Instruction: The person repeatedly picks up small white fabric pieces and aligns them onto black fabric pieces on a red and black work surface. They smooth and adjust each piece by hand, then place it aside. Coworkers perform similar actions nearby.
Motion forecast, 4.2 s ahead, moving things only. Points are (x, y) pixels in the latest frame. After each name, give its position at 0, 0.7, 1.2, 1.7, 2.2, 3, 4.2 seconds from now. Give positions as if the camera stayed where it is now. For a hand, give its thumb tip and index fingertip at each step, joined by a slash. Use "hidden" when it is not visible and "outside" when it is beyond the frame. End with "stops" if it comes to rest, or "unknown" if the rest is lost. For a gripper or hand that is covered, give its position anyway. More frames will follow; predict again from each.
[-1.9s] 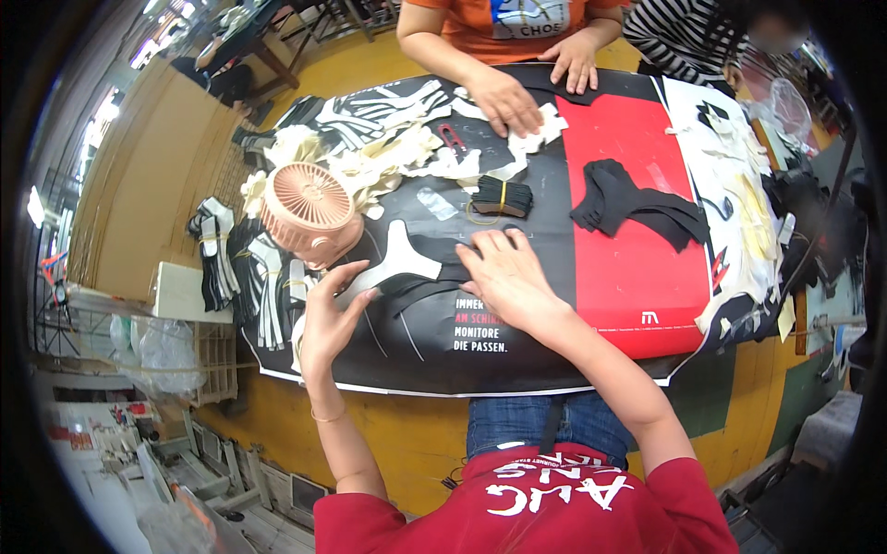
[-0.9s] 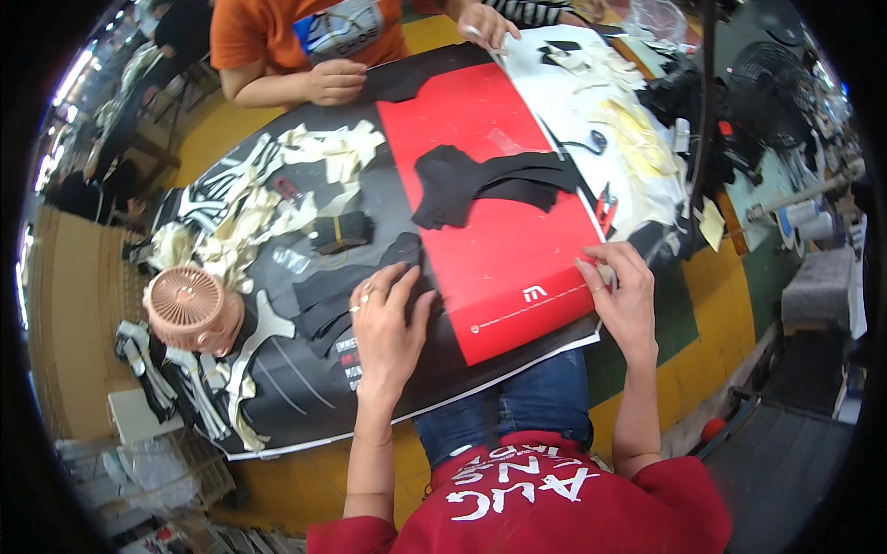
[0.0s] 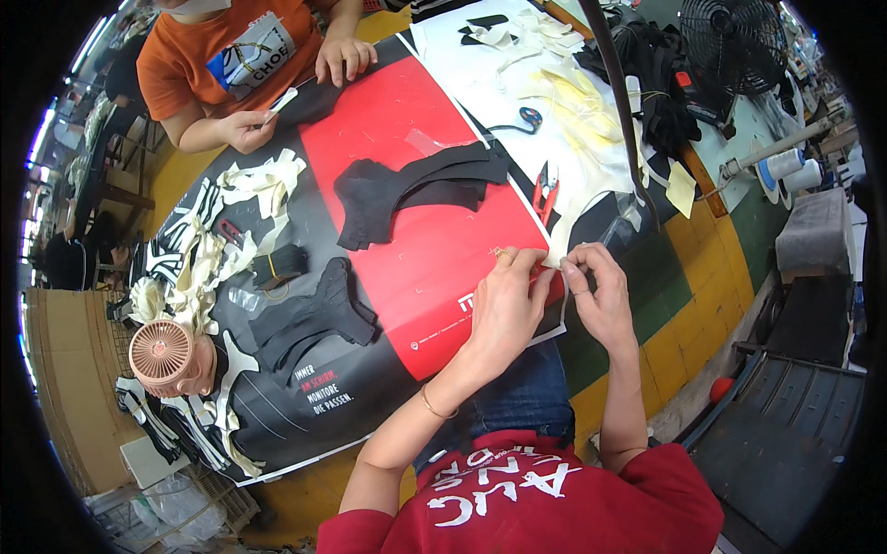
white Y-shaped fabric piece: (557, 252) (558, 245) (567, 241) (557, 233) (541, 239) (531, 228) (512, 230)
cream backing paper: hidden hidden hidden (570, 241) (553, 224) (542, 217) (617, 75)
left hand: (546, 271)/(540, 258) (546, 261)/(540, 261) (555, 262)/(539, 254) (555, 244)/(549, 193) (535, 253)/(531, 244) (516, 263)/(522, 246) (516, 267)/(521, 229)
right hand: (565, 266)/(568, 263) (560, 273)/(562, 262) (596, 243)/(587, 237) (584, 246)/(574, 241) (552, 251)/(539, 249) (538, 244)/(527, 248) (632, 65)/(620, 69)

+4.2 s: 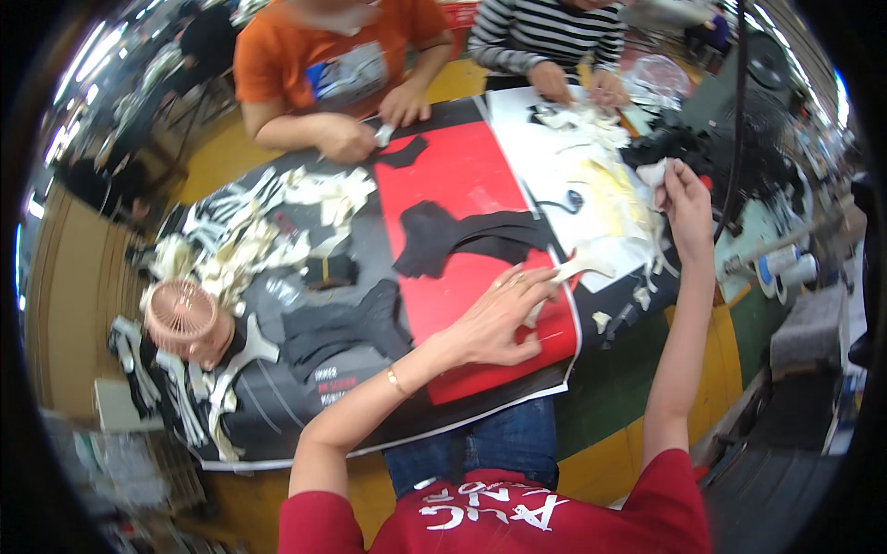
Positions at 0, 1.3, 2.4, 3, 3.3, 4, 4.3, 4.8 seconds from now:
white Y-shaped fabric piece: (547, 288) (410, 419) (476, 380) (486, 338) (489, 334) (490, 331) stops
black Y-shaped fabric piece: hidden (373, 312) (470, 335) (474, 330) (478, 330) (480, 326) stops
left hand: (542, 320)/(553, 290) (406, 425)/(426, 409) (477, 400)/(479, 393) (459, 347)/(462, 338) (464, 341)/(465, 332) (466, 343)/(464, 331) (469, 344)/(471, 326) (470, 351)/(485, 334)
right hand: (665, 168)/(654, 170) (388, 325)/(405, 286) (507, 323)/(514, 298) (499, 326)/(512, 320) (499, 327)/(504, 310) (503, 325)/(505, 310) (502, 324)/(505, 306) (507, 325)/(514, 300)

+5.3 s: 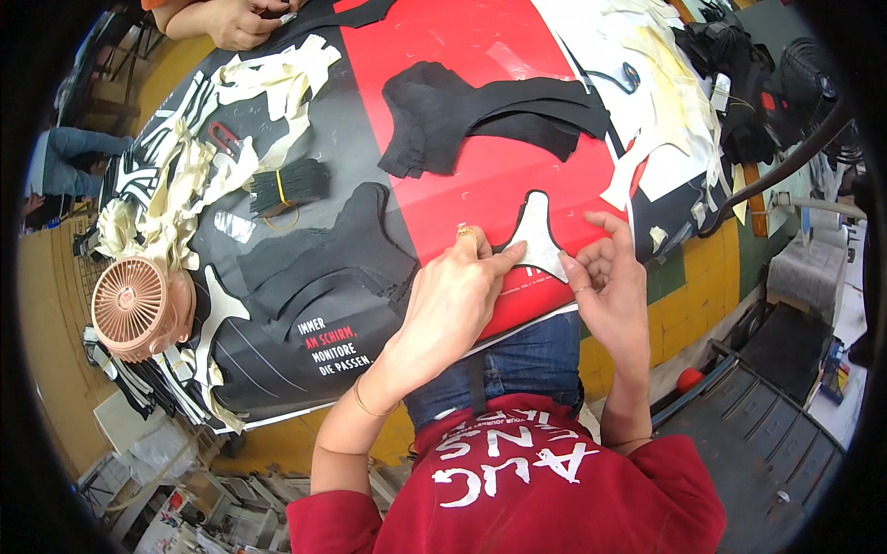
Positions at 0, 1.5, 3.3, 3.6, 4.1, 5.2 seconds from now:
left hand: (498, 274)/(516, 247) (504, 269)/(515, 240) (476, 271)/(461, 273) (473, 273)/(459, 264) (429, 300)/(416, 282) (475, 345)/(445, 290)
right hand: (569, 257)/(587, 219) (501, 298)/(534, 212) (510, 302)/(507, 239) (475, 336)/(479, 265) (482, 333)/(478, 270) (461, 345)/(456, 283)

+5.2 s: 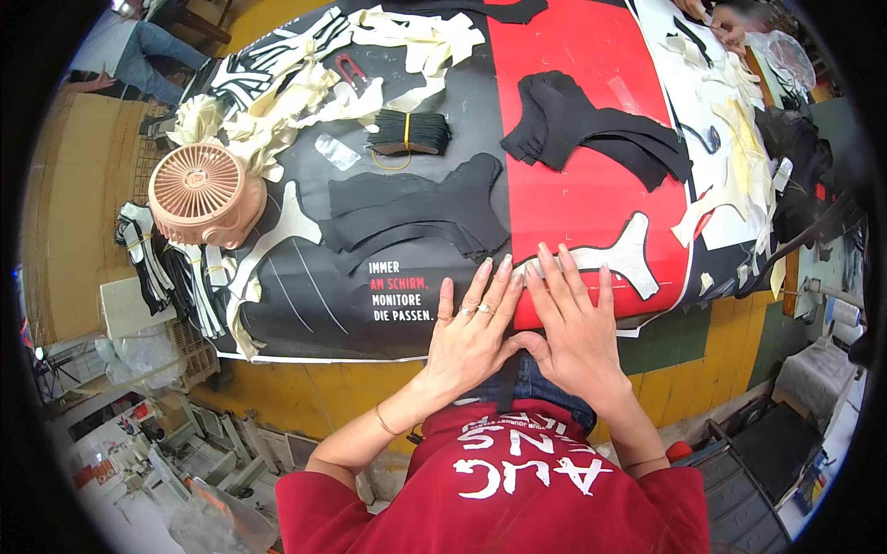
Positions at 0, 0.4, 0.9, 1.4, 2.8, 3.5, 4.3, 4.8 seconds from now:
white Y-shaped fabric piece: (599, 258) (582, 251) (609, 269) (321, 263) (276, 238) stops
black Y-shaped fabric piece: (596, 248) (579, 242) (609, 251) (341, 267) hidden hidden hidden hidden
black Y-shaped fabric piece: hidden hidden hidden hidden (427, 195) (533, 232) stops
white Y-shaped fabric piece: hidden hidden hidden hidden (710, 214) (704, 222) (694, 222) (710, 221)
left hand: (522, 338)/(515, 276) (540, 321)/(522, 267) (598, 288)/(600, 233) (335, 286)/(313, 267) (432, 235)/(413, 219) (561, 293)/(565, 273) (660, 239)/(653, 226) (688, 234)/(684, 231)
right hand: (516, 330)/(529, 271) (607, 274)/(631, 230) (615, 274)/(669, 218) (559, 280)/(570, 236) (461, 227)/(459, 209) (669, 237)/(680, 222) (710, 234)/(706, 230) (686, 246)/(712, 219)

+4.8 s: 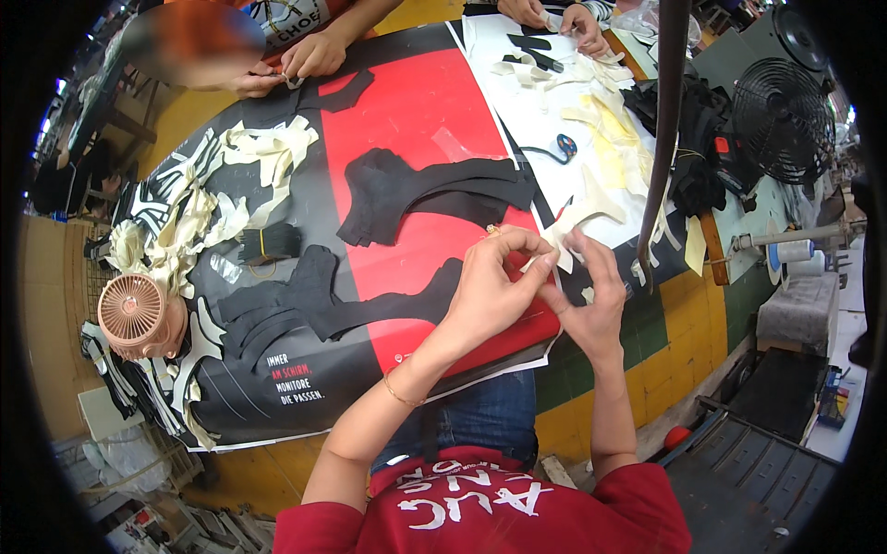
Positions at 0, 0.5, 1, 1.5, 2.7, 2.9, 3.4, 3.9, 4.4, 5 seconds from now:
white Y-shaped fabric piece: (557, 241) (562, 230) (553, 246) (567, 222) (421, 358) (399, 373) (414, 375) (431, 375) (443, 364) (468, 431)
cream backing paper: hidden (570, 227) (562, 227) (652, 124) hidden hidden hidden hidden hidden hidden
left hand: (548, 259)/(546, 255) (550, 239)/(547, 232) (546, 232)/(539, 233) (554, 253)/(551, 237) (450, 367)/(472, 329) (434, 407)/(449, 343) (444, 422)/(457, 344) (440, 408)/(459, 368) (397, 374)/(403, 364) (379, 427)/(373, 351)
right hand: (554, 270)/(575, 233) (571, 247)/(569, 245) (561, 234)/(566, 231) (655, 121)/(642, 129) (446, 406)/(443, 395) (443, 413)/(434, 400) (442, 399)/(435, 380) (457, 348)/(455, 338) (397, 441)/(404, 405) (426, 471)/(431, 446)

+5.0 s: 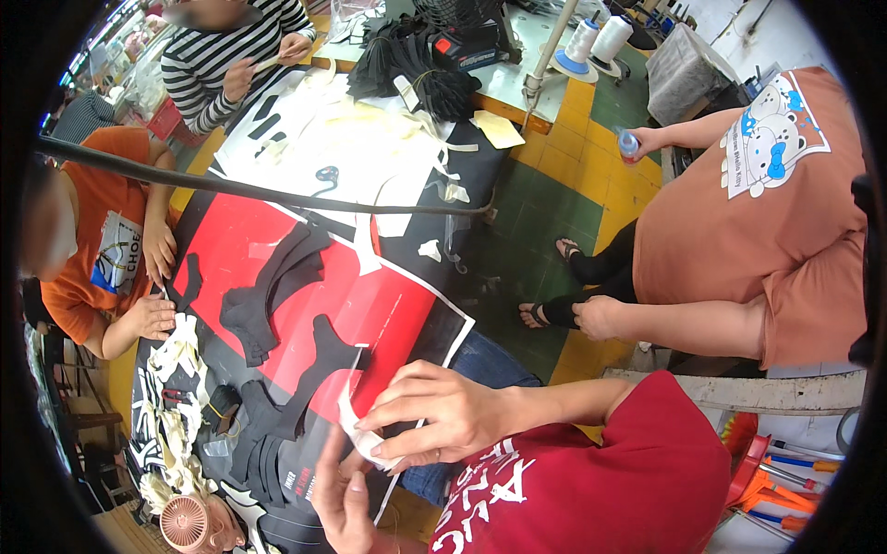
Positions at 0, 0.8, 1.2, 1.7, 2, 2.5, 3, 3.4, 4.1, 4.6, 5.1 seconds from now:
white Y-shaped fabric piece: (352, 420) (388, 431) (385, 410) (392, 403) (394, 403) (394, 403) (391, 404) (392, 404) (318, 430) (338, 453) (333, 438)
left hand: (353, 467)/(311, 420) (401, 430)/(392, 418) (409, 428)/(383, 427) (398, 420)/(387, 412) (404, 421)/(386, 410) (408, 427)/(393, 413) (402, 426)/(388, 413) (401, 424)/(389, 414) (285, 466)/(286, 446) (300, 473)/(300, 459) (302, 451)/(306, 407)
right hand: (401, 474)/(381, 453) (414, 403)/(402, 404) (411, 391)/(406, 398) (412, 409)/(403, 408) (415, 410)/(405, 407) (417, 416)/(410, 407) (414, 417)/(408, 411) (411, 416)/(407, 411) (413, 358)/(408, 367) (348, 428)/(342, 407) (330, 417)/(323, 394)

